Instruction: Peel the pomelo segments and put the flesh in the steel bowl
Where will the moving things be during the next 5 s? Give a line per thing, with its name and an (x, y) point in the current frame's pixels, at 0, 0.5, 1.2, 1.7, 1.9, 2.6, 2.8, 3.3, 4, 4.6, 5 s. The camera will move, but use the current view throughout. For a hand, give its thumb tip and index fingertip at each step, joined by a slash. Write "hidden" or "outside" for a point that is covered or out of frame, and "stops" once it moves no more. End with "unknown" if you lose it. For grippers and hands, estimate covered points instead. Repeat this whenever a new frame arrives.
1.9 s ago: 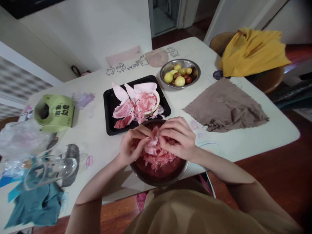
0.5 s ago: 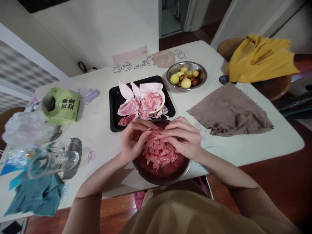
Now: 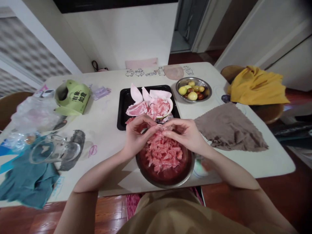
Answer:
pink pomelo segment: (160, 128) (161, 122) (164, 127) (162, 127) (161, 128) (163, 126) (161, 127) (162, 128) (162, 131) stops
left hand: (160, 126)/(157, 128) (163, 134)/(162, 120) (159, 132)/(160, 127) (161, 132)/(159, 125) (166, 142)/(161, 125) (165, 137)/(164, 122) (163, 134)/(161, 124) (161, 133)/(163, 127) (162, 133)/(167, 127) (161, 140)/(167, 131) (164, 138)/(165, 126)
right hand: (161, 135)/(161, 131) (162, 123)/(162, 120) (165, 130)/(161, 127) (165, 129)/(163, 127) (165, 131)/(160, 130) (167, 125)/(165, 125) (168, 127)/(163, 126) (172, 128)/(163, 127) (168, 136)/(162, 130) (169, 136)/(162, 130) (169, 132)/(163, 128)

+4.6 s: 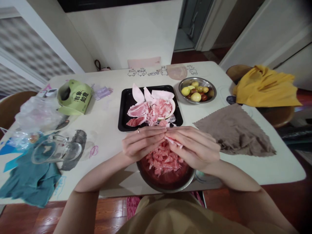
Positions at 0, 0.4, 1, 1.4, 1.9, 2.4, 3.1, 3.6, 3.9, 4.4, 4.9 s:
pink pomelo segment: (167, 137) (166, 135) (168, 137) (166, 132) (165, 131) (166, 132) (166, 131) (165, 129) (164, 128) (159, 126) (163, 129)
left hand: (162, 145)/(168, 137) (166, 142)/(167, 130) (159, 143)/(168, 139) (153, 147)/(167, 140) (149, 144)/(166, 136) (154, 147)/(165, 141) (155, 143)/(164, 138) (155, 142)/(160, 139) (157, 138)/(157, 135) (158, 131)/(155, 124) (160, 131)/(160, 127)
right hand: (171, 141)/(164, 135) (171, 137)/(165, 133) (170, 142)/(164, 138) (170, 135)/(168, 134) (168, 138)/(163, 134) (171, 139)/(166, 136) (174, 134)/(169, 133) (181, 121)/(179, 121) (183, 120)/(180, 119) (174, 125)/(173, 120) (168, 131)/(167, 130)

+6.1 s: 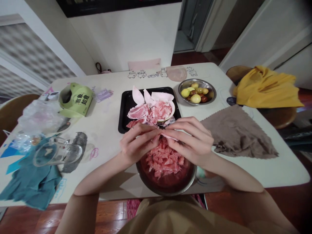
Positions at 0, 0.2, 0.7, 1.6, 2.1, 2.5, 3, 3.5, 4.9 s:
pink pomelo segment: (162, 134) (162, 134) (161, 135) (161, 131) (163, 130) (163, 130) (161, 128) stops
left hand: (158, 137)/(162, 132) (158, 137)/(163, 132) (158, 137)/(161, 133) (159, 137)/(167, 132) (162, 136)/(164, 129) (159, 133)/(161, 130) (158, 132)/(160, 125) (157, 133)/(159, 127) (156, 134)/(162, 129)
right hand: (168, 136)/(163, 133) (168, 135)/(163, 135) (167, 135)/(163, 135) (175, 120)/(173, 118) (171, 124)/(172, 120) (167, 129)/(165, 124) (169, 129)/(165, 132) (170, 125)/(167, 126) (167, 128)/(164, 127)

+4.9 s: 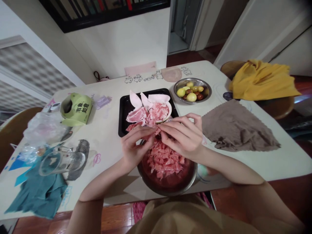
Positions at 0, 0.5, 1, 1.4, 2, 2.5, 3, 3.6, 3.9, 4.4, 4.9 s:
pink pomelo segment: (156, 129) (154, 127) (155, 129) (156, 132) (157, 131) (149, 130) (152, 131) (152, 134) (154, 134) (156, 137) (155, 139)
left hand: (153, 135)/(158, 130) (150, 134)/(155, 131) (152, 140)/(159, 135) (153, 137)/(158, 133) (153, 135)/(154, 127) (154, 134)/(149, 123) (158, 138)/(151, 123) (159, 141)/(150, 126) (161, 142)/(156, 127) (161, 145)/(156, 132) (158, 143)/(156, 133)
right hand: (163, 129)/(159, 128) (168, 130)/(162, 129) (163, 133)/(160, 135) (170, 130)/(169, 134) (160, 134)/(160, 129) (167, 117)/(169, 119) (168, 108)/(166, 105) (162, 135)/(158, 132) (164, 135)/(162, 135) (167, 138)/(163, 138) (167, 141)/(163, 139)

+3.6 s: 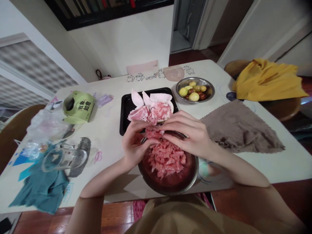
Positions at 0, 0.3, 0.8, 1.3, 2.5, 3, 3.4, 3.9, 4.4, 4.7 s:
left hand: (160, 140)/(152, 125) (163, 142)/(158, 126) (163, 144)/(158, 131) (160, 143)/(158, 132) (155, 140)/(155, 130) (155, 140)/(162, 128) (155, 138)/(160, 129) (154, 137)/(157, 126) (151, 143)/(159, 136) (152, 144)/(159, 138)
right hand: (164, 135)/(160, 131) (166, 135)/(164, 135) (169, 138)/(164, 138) (169, 140)/(164, 139) (164, 140)/(161, 141) (162, 141)/(163, 145) (163, 134)/(163, 139) (161, 136)/(160, 137) (161, 140)/(162, 142) (163, 135)/(163, 138)

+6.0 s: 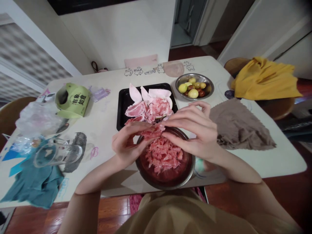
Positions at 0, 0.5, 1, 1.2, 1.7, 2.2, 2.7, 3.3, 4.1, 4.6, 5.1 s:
pink pomelo segment: (155, 131) (155, 133) (157, 123) (159, 124) (159, 125) (158, 124) (156, 129) (158, 124) (159, 127) (159, 130) (159, 131)
left hand: (155, 137)/(149, 130) (153, 136)/(152, 129) (160, 137)/(150, 125) (162, 136)/(152, 125) (162, 136)/(154, 123) (160, 137)/(157, 120) (162, 138)/(158, 126) (161, 135)/(158, 117) (162, 138)/(162, 122) (163, 138)/(164, 126) (161, 138)/(161, 126)
right hand: (164, 129)/(163, 128) (165, 131)/(168, 135) (163, 130)/(163, 131) (161, 130)/(161, 130) (159, 129)/(159, 130) (161, 129)/(159, 128) (158, 131)/(157, 132) (163, 126)/(161, 126) (164, 136)/(156, 135) (160, 133)/(161, 132) (167, 128)/(167, 130)

